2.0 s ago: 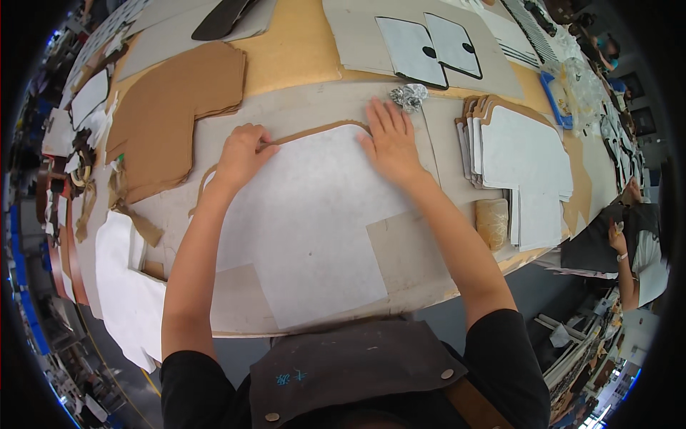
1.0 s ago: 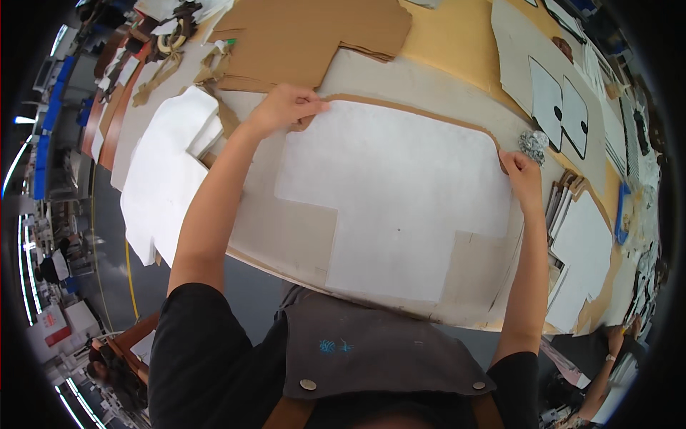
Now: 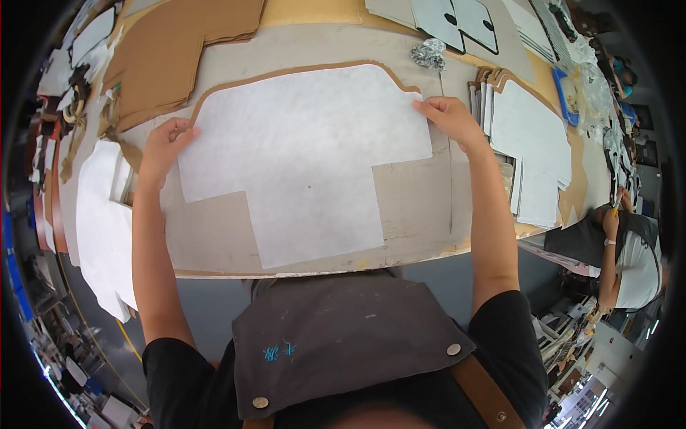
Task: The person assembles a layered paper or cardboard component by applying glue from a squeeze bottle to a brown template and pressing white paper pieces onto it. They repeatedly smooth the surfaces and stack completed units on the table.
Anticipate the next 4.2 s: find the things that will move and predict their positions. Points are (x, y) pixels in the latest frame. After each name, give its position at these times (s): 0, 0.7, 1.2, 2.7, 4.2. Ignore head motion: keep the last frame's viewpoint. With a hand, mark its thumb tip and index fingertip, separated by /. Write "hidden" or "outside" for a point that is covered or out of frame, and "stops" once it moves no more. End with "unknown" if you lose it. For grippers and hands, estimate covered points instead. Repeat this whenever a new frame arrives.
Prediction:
white T-shaped sheet with brown backing: (308, 148) (307, 148) (304, 143) (514, 144) (523, 149)
glue squeeze bottle: (497, 186) (497, 186) (497, 186) (497, 186) (481, 181)
left hand: (197, 130)/(193, 127) (193, 151)/(194, 149) (189, 157)/(190, 148) (376, 107)/(374, 99) (158, 85)/(151, 92)
right hand: (412, 107)/(420, 120) (424, 120)/(423, 128) (413, 141)/(410, 142) (550, 160)/(558, 154) (457, 186)/(477, 157)

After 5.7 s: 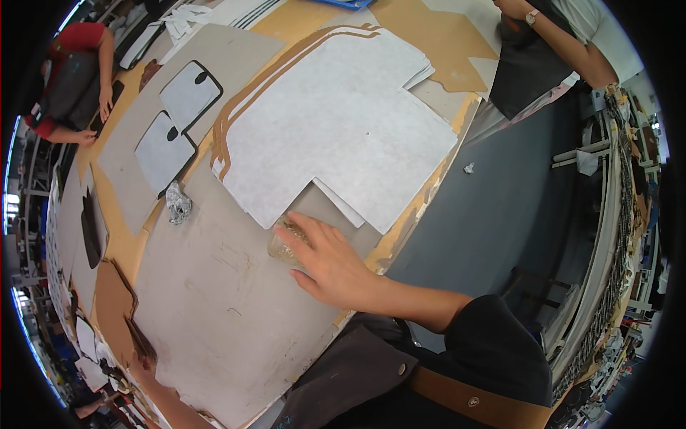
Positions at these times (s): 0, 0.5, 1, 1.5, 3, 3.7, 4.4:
brown T-shaped template: (114, 309) (115, 311) (116, 309) (118, 312) (216, 331) (224, 319) (230, 316)
glue squeeze bottle: (292, 247) (291, 247) (297, 244) (313, 231) (290, 265) stops
left hand: (129, 348)/(132, 350) (136, 345)/(137, 348) (139, 346)/(137, 345) (148, 338)/(142, 335) (227, 348)/(198, 339) (202, 411)/(201, 413) (199, 416)/(198, 415)
right hand: (298, 270)/(279, 228) (300, 268)/(283, 223) (306, 261)/(288, 215) (323, 241)/(301, 201) (251, 290)/(221, 269) (248, 306)/(221, 286) (268, 298)/(245, 274)

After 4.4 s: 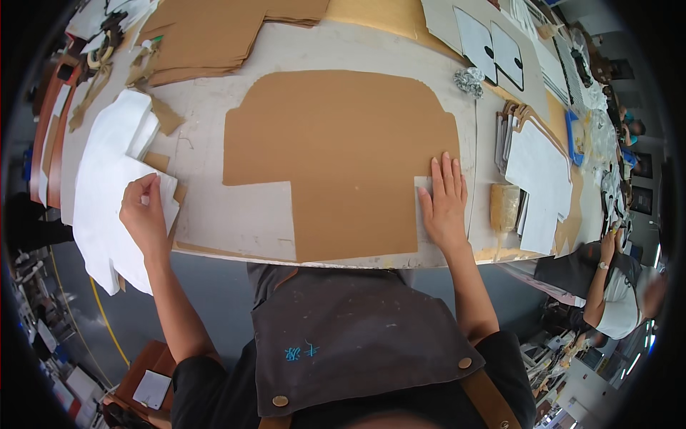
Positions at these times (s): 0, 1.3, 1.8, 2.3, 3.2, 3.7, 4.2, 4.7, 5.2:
white T-shaped sheet: (116, 188) (96, 218) (101, 232) (98, 225) (120, 202) (109, 213) (108, 208) (49, 145) (206, 12)
left hand: (153, 180)/(153, 177) (137, 175)/(137, 159) (113, 164)/(112, 148) (124, 160)/(124, 139) (92, 208)/(85, 201) (113, 227)/(105, 225) (76, 221)/(72, 220) unknown
right hand: (423, 189)/(437, 160) (152, 182)/(137, 179) (169, 190)/(157, 186) (131, 215)/(114, 199) (110, 135)/(118, 123) (107, 153)/(97, 129) (130, 115)/(116, 118) (80, 44)/(78, 43) (423, 0)/outside

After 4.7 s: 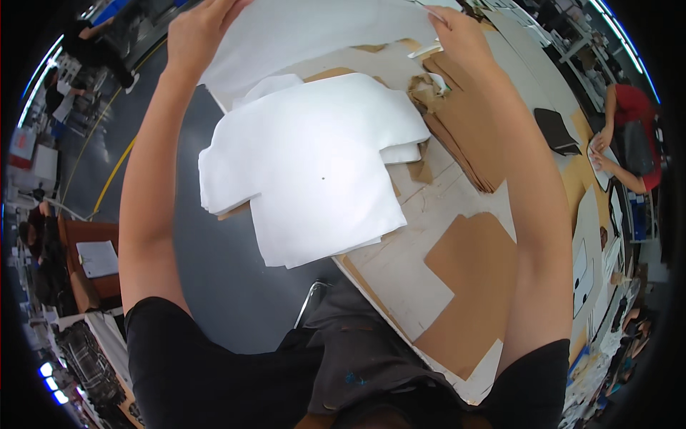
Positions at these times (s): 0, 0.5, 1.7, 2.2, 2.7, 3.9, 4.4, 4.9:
white T-shaped sheet: (316, 30) (550, 198) (559, 247) (513, 267) (505, 266) (488, 276) stops
left hand: (242, 3)/outside (487, 148)/(517, 147) (540, 182)/(542, 176) (446, 243)/(458, 247) (443, 234)/(457, 234) (406, 284)/(427, 263) (419, 292)/(429, 260) (404, 278)/(418, 256)
right hand: (430, 17)/(422, 8) (585, 256)/(590, 240) (593, 296)/(601, 289) (528, 334)/(535, 329) (522, 336)/(528, 330) (498, 316)/(507, 296) (440, 259)/(451, 230) (441, 260)/(454, 230)

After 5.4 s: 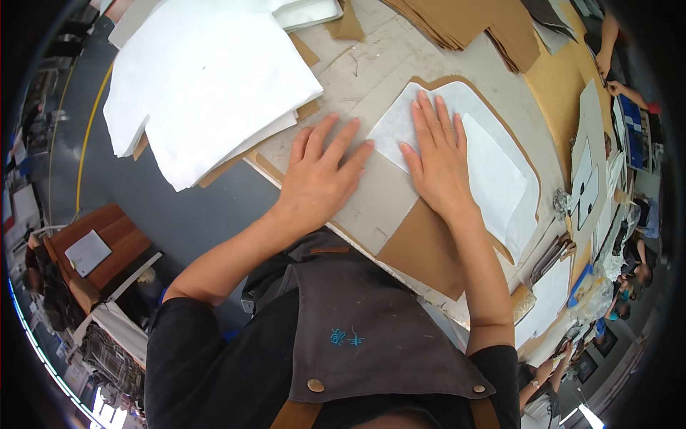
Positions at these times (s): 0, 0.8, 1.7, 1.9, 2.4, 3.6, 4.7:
white T-shaped sheet: (474, 163) (473, 164) (484, 165) (483, 165) (479, 166) (478, 171) (497, 186)
left hand: (354, 170)/(369, 146) (353, 169)/(368, 146) (375, 140)/(393, 114) (375, 118)/(400, 95) (374, 115)/(401, 96) (377, 118)/(397, 90) (458, 156)/(475, 154)

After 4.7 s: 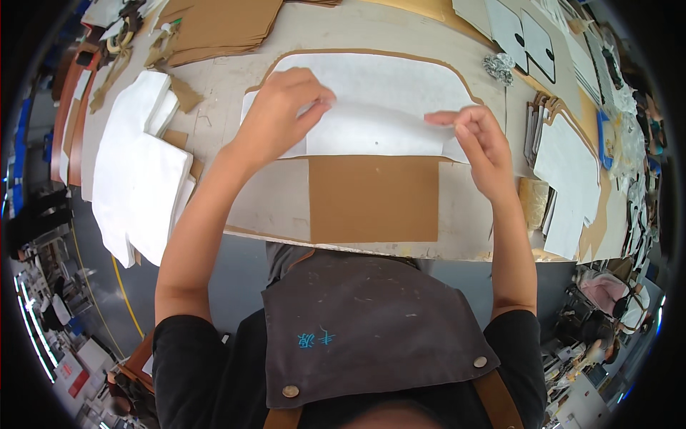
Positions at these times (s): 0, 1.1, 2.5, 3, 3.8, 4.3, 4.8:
white T-shaped sheet: (370, 107) (367, 132) (368, 136) (370, 136) (357, 130) (358, 129) (365, 134)
left hand: (318, 115)/(329, 100) (414, 161)/(430, 120) (366, 126)/(362, 87) (264, 141)/(257, 111) (242, 187)/(239, 162) (246, 186)/(252, 156) (240, 185)/(247, 157)
right hand: (455, 128)/(453, 123) (454, 161)/(469, 130) (441, 133)/(448, 104) (440, 133)/(448, 99) (294, 191)/(269, 162) (303, 189)/(277, 157) (397, 209)/(390, 165)

